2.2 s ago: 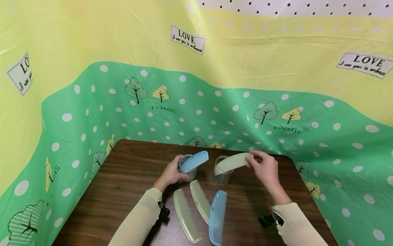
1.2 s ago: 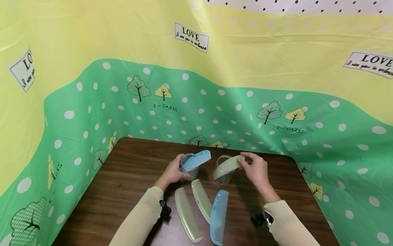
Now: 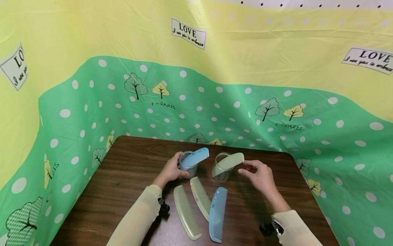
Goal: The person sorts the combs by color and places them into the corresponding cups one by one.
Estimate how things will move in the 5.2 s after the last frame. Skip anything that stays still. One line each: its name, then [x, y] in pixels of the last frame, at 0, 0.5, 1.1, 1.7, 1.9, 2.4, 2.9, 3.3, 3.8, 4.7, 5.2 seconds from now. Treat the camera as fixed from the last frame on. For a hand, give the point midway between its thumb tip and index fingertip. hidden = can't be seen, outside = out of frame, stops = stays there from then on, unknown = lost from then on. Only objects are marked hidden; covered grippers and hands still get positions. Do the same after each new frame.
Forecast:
right hand: [248, 167] [242, 174] [236, 182] [229, 190] [228, 192] [226, 193] [227, 195] [228, 195] [229, 198] [233, 193] [235, 192]

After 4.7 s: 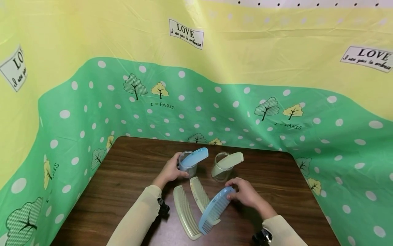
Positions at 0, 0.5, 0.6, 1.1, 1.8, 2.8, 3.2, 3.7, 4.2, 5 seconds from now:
blue comb: [215, 209] [215, 207] [215, 208] [215, 204] [216, 195] [213, 174] [211, 167] [207, 160] [202, 155] [198, 157]
right hand: [233, 193] [234, 191] [234, 191] [234, 187] [236, 181] [233, 166] [232, 161] [229, 155] [224, 150] [215, 151]

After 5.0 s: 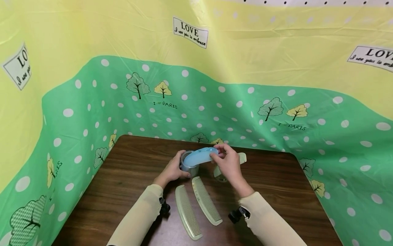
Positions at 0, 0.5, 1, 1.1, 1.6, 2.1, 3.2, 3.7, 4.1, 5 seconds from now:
right hand: [218, 151] [215, 151] [212, 150] [212, 150] [212, 151] [217, 157] [221, 182] [222, 193] [221, 199] [217, 212]

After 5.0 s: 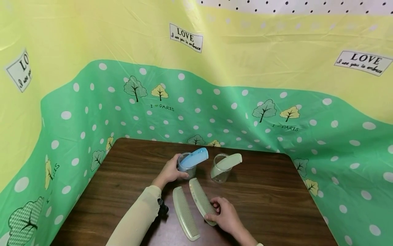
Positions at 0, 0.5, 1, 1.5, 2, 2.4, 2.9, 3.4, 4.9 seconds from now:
pale green comb with flower print: [202, 202] [202, 201] [201, 199] [203, 198] [205, 196] [207, 194] [213, 189] [221, 182] [243, 166]
right hand: [214, 212] [214, 214] [216, 211] [219, 208] [222, 204] [225, 200] [233, 192] [244, 183] [266, 163]

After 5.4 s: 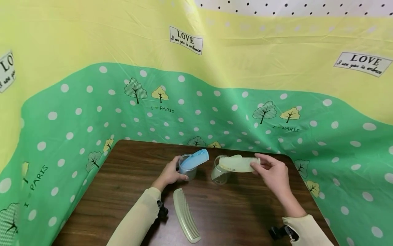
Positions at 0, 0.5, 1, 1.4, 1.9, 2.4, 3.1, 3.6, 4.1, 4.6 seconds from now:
pale green comb with flower print: [239, 165] [234, 163] [231, 164] stops
right hand: [259, 160] [253, 152] [249, 151] [245, 151] [244, 154] [248, 161] [241, 178] [234, 192] [223, 205] [214, 214]

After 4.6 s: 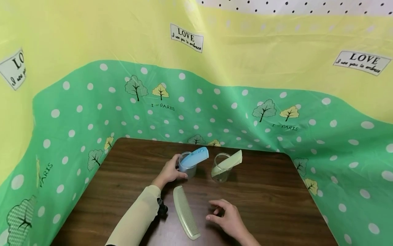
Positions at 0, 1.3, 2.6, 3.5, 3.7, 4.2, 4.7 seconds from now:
pale green comb: [185, 213] [184, 212] [187, 207] [191, 204] [192, 203] [195, 203] [205, 197]
right hand: [214, 211] [197, 225] [203, 222] [212, 212] [215, 210] [219, 204] [229, 196]

